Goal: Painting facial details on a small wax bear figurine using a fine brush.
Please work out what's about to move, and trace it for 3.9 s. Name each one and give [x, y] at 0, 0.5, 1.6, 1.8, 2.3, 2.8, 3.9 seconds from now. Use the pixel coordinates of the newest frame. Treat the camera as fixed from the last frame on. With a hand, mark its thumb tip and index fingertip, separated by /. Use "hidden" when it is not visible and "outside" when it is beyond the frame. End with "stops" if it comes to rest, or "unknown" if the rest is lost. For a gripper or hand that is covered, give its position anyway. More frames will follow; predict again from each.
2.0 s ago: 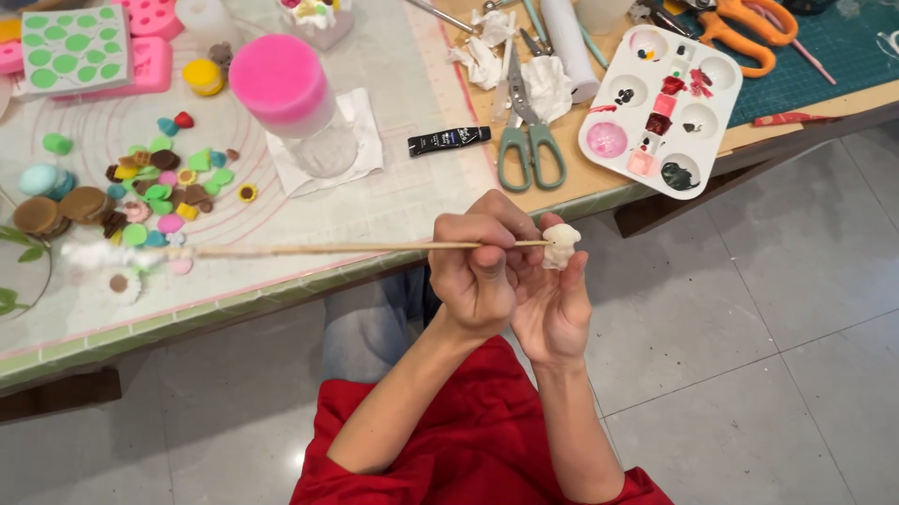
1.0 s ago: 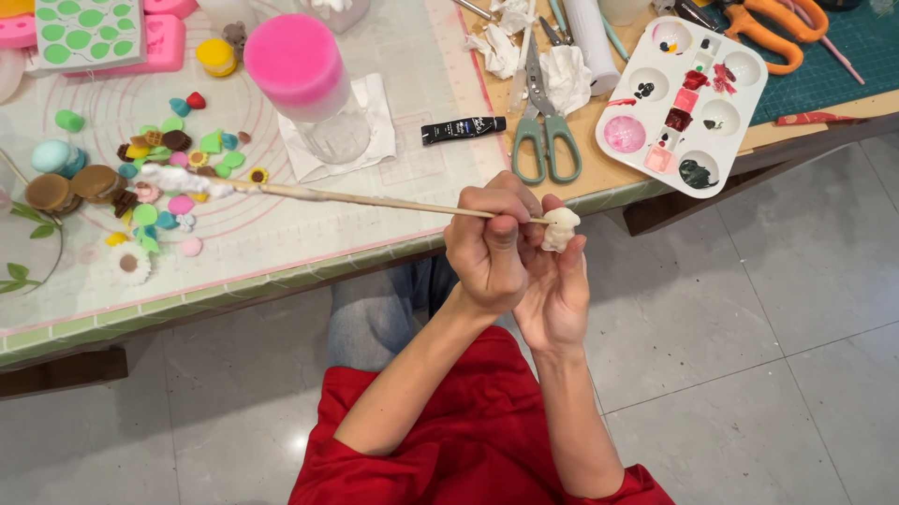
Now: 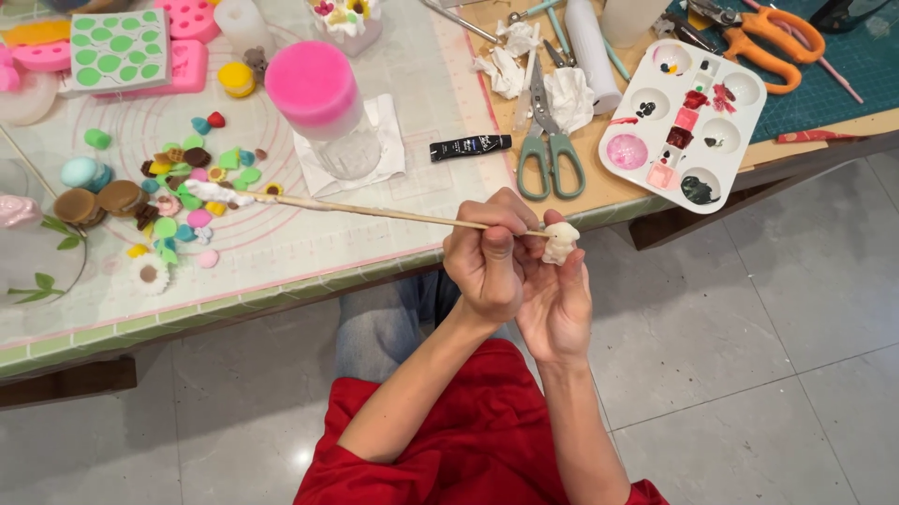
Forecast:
long wooden stick with white-coated end: [368, 212] [374, 247] [370, 245] [365, 257] [384, 285] [395, 282] [386, 288]
left hand: [502, 232]/[517, 227] [519, 245]/[528, 232] [516, 247]/[527, 233] [514, 250]/[524, 232] [540, 248]/[537, 235] [545, 244]/[541, 236] [542, 252]/[540, 235]

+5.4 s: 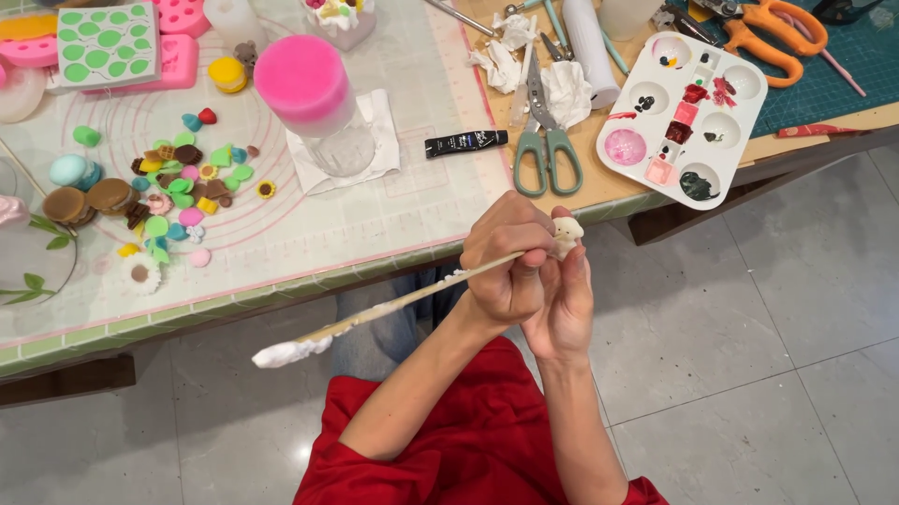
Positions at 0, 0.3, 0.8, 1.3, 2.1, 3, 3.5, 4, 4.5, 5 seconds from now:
long wooden stick with white-coated end: [405, 300] [413, 301] [306, 205] [326, 197] [324, 228] [369, 312] [374, 314] stops
left hand: [547, 250]/[546, 236] [553, 250]/[551, 237] [441, 218]/[465, 207] [461, 220]/[481, 207] [522, 251]/[524, 226] [561, 263]/[558, 244] stops
right hand: [582, 251]/[557, 213] [583, 249]/[558, 212] [610, 244]/[573, 205] [601, 257]/[567, 217] [599, 257]/[580, 207] [595, 257]/[579, 217] stops

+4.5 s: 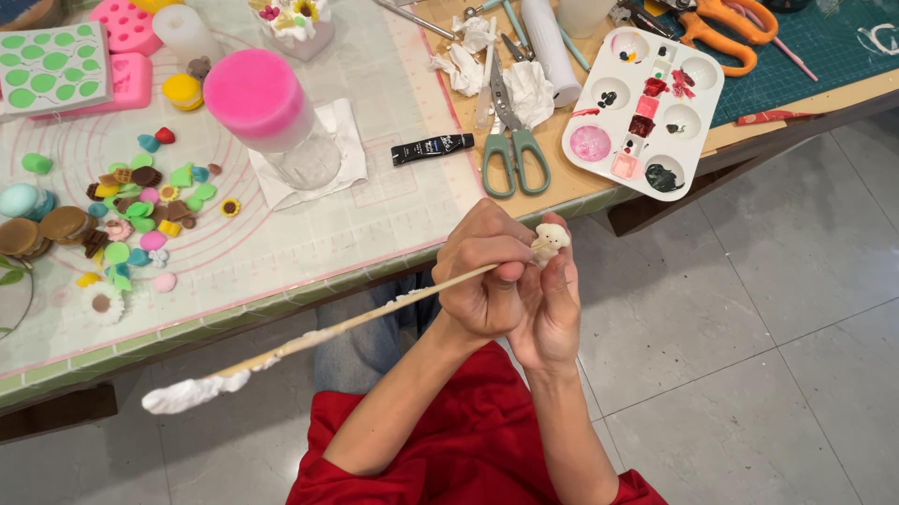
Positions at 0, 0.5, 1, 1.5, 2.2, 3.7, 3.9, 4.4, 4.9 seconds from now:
long wooden stick with white-coated end: [341, 327] [341, 326] [340, 326] [344, 329] [340, 325] [314, 284] [315, 282] [339, 324] [339, 329]
left hand: [526, 266]/[523, 246] [525, 265]/[522, 246] [523, 266]/[520, 247] [525, 267]/[522, 247] [523, 266]/[520, 247] [489, 268]/[496, 246] [489, 266]/[496, 244] [514, 270]/[515, 248] [523, 270]/[522, 249]

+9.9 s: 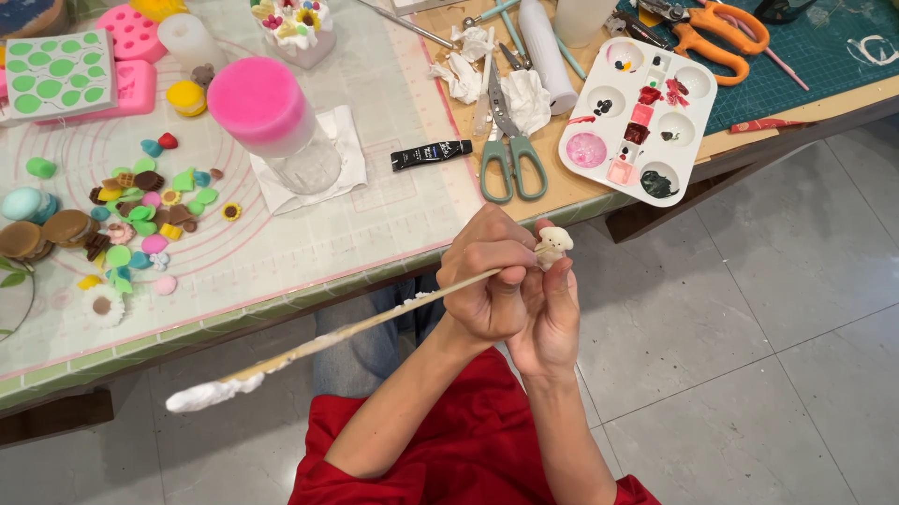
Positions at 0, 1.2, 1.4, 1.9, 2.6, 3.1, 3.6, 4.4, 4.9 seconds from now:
small white wax bear figurine: [552, 247] [609, 212] [636, 209] [638, 215] [627, 217] [635, 220] [636, 221] [688, 227] [686, 226]
long wooden stick with white-coated end: [355, 330] [328, 165] [368, 125] [477, 56] [561, 49] [512, 8] outside [607, 48] [627, 63]
left hand: [527, 271]/[525, 251] [439, 169]/[455, 169] [459, 139]/[470, 138] [513, 74]/[513, 70] [532, 96]/[531, 88] [524, 84]/[527, 76] [527, 45]/[517, 57] [626, 109]/[623, 106] [631, 119]/[624, 114]
right hand: [570, 263]/[540, 226] [624, 223]/[601, 192] [652, 219]/[632, 189] [656, 225]/[634, 195] [644, 227]/[619, 197] [653, 230]/[627, 199] [654, 232]/[629, 200] [705, 238]/[685, 207] [702, 238]/[683, 206]

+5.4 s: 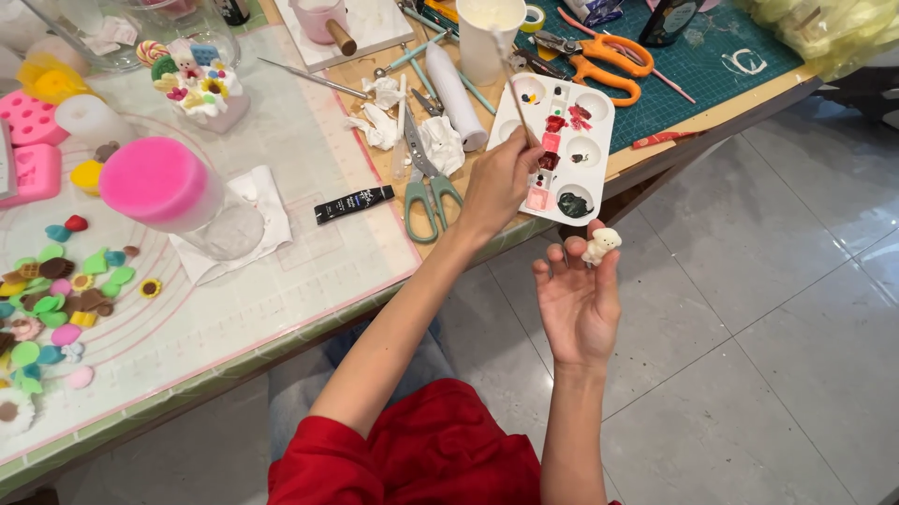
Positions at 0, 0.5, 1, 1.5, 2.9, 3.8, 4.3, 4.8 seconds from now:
small white wax bear figurine: [601, 245] [566, 269] [502, 320] [498, 311] stops
long wooden stick with white-coated end: [517, 104] [398, 164] [206, 273] [144, 312] [189, 344] [186, 346] stops
left hand: [537, 148]/[535, 148] [471, 183]/[477, 178] [391, 317]/[419, 300] [414, 334]/[444, 318] [445, 332]/[458, 319] [444, 335]/[457, 322] [441, 330]/[456, 320] [438, 330]/[456, 322]
right hand: [618, 256]/[595, 226] [588, 283]/[554, 242] [533, 329]/[483, 301] [524, 323]/[477, 284] stops

